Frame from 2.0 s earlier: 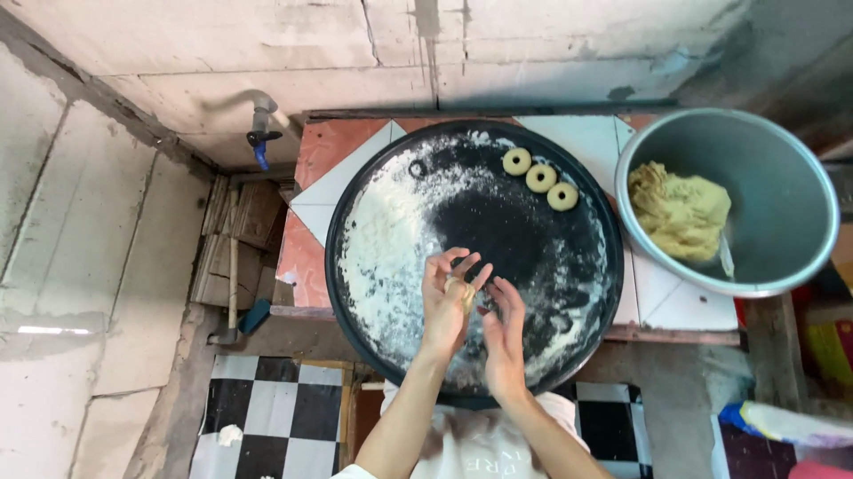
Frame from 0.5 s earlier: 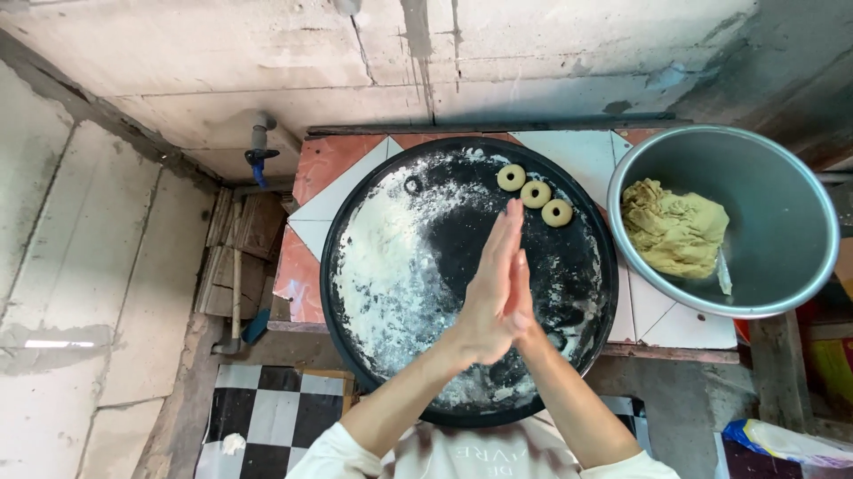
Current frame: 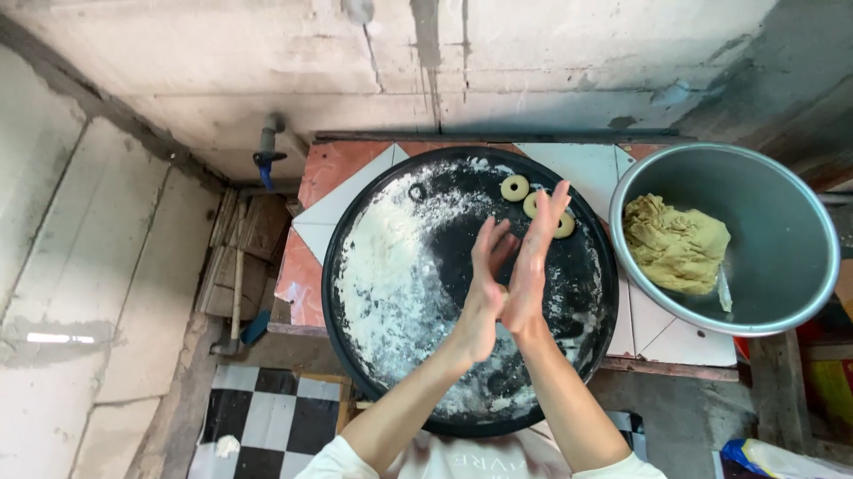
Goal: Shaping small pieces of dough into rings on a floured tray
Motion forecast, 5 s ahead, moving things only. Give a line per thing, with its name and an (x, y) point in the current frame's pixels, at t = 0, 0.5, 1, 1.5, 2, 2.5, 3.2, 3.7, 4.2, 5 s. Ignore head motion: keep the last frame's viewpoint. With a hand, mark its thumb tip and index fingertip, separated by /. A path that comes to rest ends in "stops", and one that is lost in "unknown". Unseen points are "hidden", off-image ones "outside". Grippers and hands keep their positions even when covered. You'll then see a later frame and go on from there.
small piece of dough: hidden hidden hidden hidden hidden hidden hidden (504, 313) (521, 318) (491, 280)
left hand: (488, 288)/(496, 217) (508, 279)/(495, 209) (506, 291)/(501, 209) (478, 280)/(487, 205) (504, 308)/(489, 206) (487, 304)/(480, 209) (481, 305)/(470, 204) (507, 340)/(509, 239) (518, 338)/(508, 239) (489, 284)/(530, 244)
right hand: (496, 273)/(543, 195) (518, 262)/(543, 198) (516, 276)/(531, 210) (516, 276)/(531, 204) (517, 303)/(531, 207) (510, 281)/(523, 205) (517, 331)/(524, 249) (540, 277)/(555, 212) (561, 250)/(565, 196) (509, 279)/(556, 227)

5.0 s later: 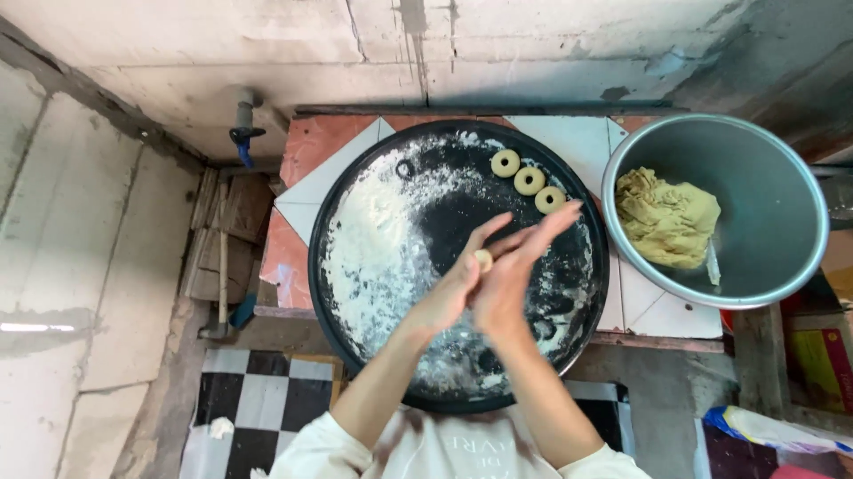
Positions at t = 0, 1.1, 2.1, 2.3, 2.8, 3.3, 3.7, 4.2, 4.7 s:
small piece of dough: (482, 261) (487, 308) (472, 279) (475, 287) (462, 265) (467, 257) (464, 262) (454, 257) (451, 271)
left hand: (481, 264)/(522, 222) (495, 280)/(525, 277) (473, 251)/(504, 261) (475, 253)/(506, 271) (469, 254)/(492, 261) (478, 264)/(496, 247) (465, 259)/(486, 240) (455, 253)/(477, 239) (447, 250)/(446, 220)
right hand: (501, 259)/(549, 204) (487, 303)/(472, 330) (484, 268)/(458, 289) (481, 269)/(462, 304) (472, 268)/(458, 298) (474, 262)/(463, 295) (468, 265)/(456, 287) (467, 275)/(454, 294) (458, 282)/(451, 282)

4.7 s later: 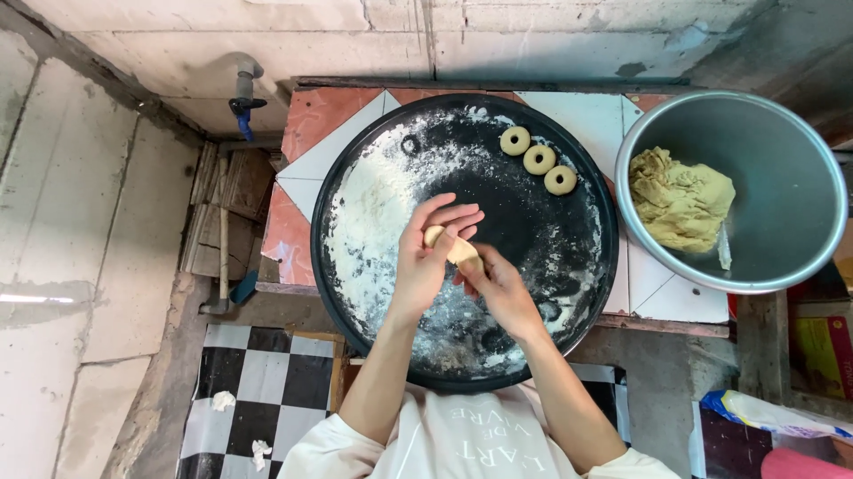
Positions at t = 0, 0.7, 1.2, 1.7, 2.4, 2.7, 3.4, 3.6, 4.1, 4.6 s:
small piece of dough: (457, 249) (462, 259) (451, 250) (451, 268) (457, 293) (467, 288) (490, 275) (467, 252) (439, 252) (468, 273)
left hand: (454, 227)/(454, 195) (454, 232)/(463, 215) (422, 216)/(431, 202) (440, 224)/(462, 211) (430, 235)/(451, 260) (466, 244)/(480, 238) (505, 293)/(510, 253) (464, 249)/(474, 236) (416, 224)/(434, 250) (440, 244)/(468, 225)
right hand: (464, 261)/(457, 261) (486, 264)/(471, 274) (485, 275)/(507, 229) (468, 298)/(446, 291) (475, 276)/(444, 266) (464, 278)/(452, 262) (518, 277)/(492, 259) (494, 292)/(486, 254) (492, 285)/(477, 266) (457, 282)/(456, 251)

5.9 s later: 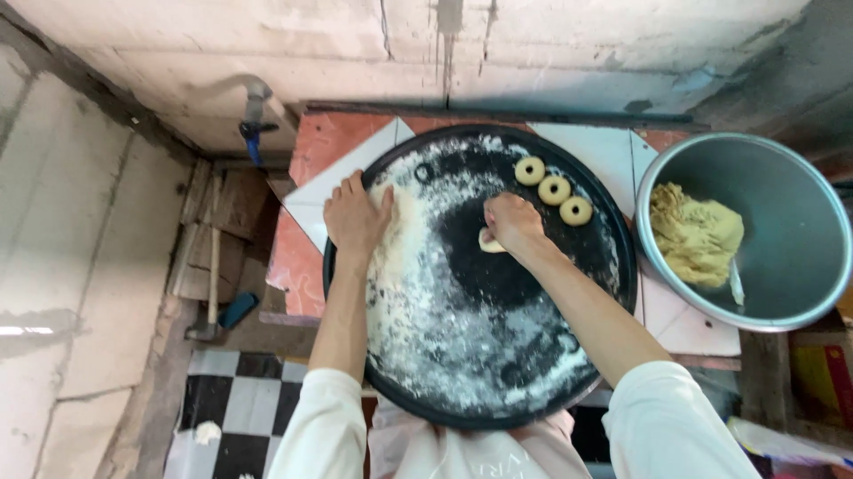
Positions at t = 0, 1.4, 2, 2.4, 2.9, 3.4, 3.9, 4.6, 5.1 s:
small piece of dough: (490, 242) (499, 231) (485, 223) (495, 242) (479, 223) (486, 249) (475, 220) (486, 230) (494, 245)
left hand: (391, 186)/(359, 174) (392, 179)/(360, 172) (393, 180)/(364, 170) (396, 176)/(367, 169) (394, 184)/(359, 171) (402, 180)/(373, 165) (364, 180)/(360, 169) (362, 178)/(354, 166) (370, 177)/(361, 163)
right hand: (486, 235)/(495, 223) (508, 250)/(501, 243) (489, 217)/(482, 213) (508, 259)/(503, 249) (488, 214)/(482, 214) (496, 254)/(501, 247) (481, 224)/(481, 216) (487, 231)/(494, 222) (504, 249)/(501, 237)

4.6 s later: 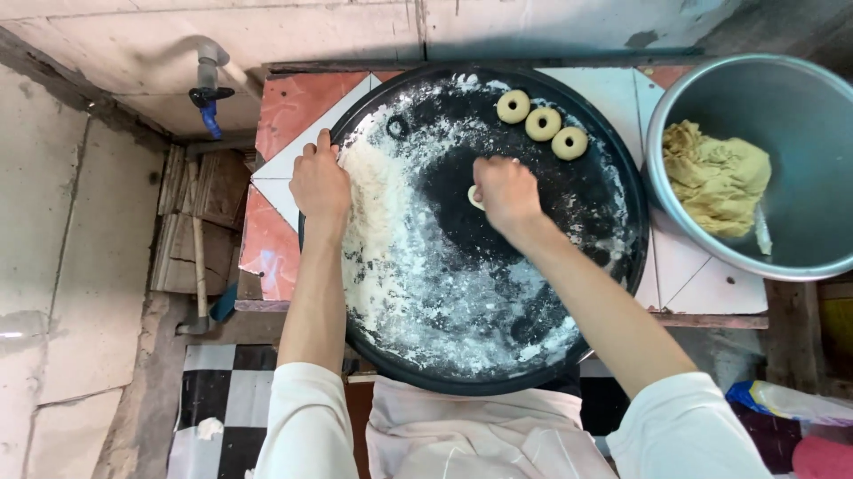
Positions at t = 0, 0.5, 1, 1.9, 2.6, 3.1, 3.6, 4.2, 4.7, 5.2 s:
small piece of dough: (476, 197) (484, 213) (479, 196) (473, 200) (481, 198) (487, 208) (470, 206) (491, 216) (477, 213) (485, 206)
left hand: (332, 147)/(323, 135) (341, 145)/(331, 131) (337, 146)/(326, 133) (342, 146)/(330, 132) (346, 141)/(335, 128) stops
right hand: (477, 198)/(484, 188) (496, 215)/(492, 202) (487, 201)/(487, 191) (481, 192)/(477, 184) (494, 193)/(491, 173) (502, 238)/(499, 214) (477, 201)/(482, 189) (507, 234)/(504, 230) (494, 207)/(489, 201) (493, 242)/(490, 223)

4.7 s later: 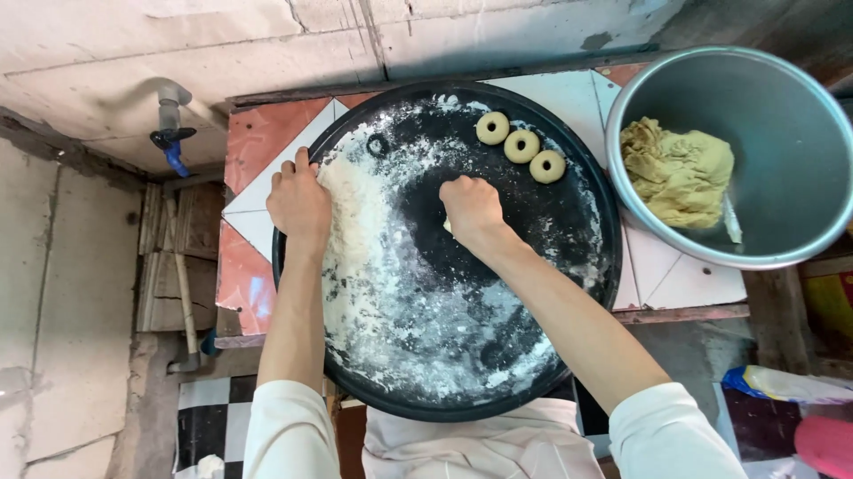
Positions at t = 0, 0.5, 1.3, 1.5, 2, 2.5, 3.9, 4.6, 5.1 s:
small piece of dough: (449, 225) (455, 218) (439, 223) (442, 238) (438, 221) (471, 226) (454, 210) (455, 205) (454, 203)
left hand: (313, 166)/(302, 153) (312, 163)/(305, 154) (298, 177)/(294, 167) (294, 182)/(290, 175) (296, 180)/(291, 173) (303, 177)/(296, 170) (301, 172)/(295, 165) stops
right hand: (466, 217)/(460, 212) (466, 252)/(462, 234) (433, 224)/(444, 219) (462, 244)/(460, 239) (448, 220)/(447, 214) (482, 248)/(478, 233) (460, 207)/(460, 201) (457, 203)/(462, 180) (464, 224)/(461, 209)

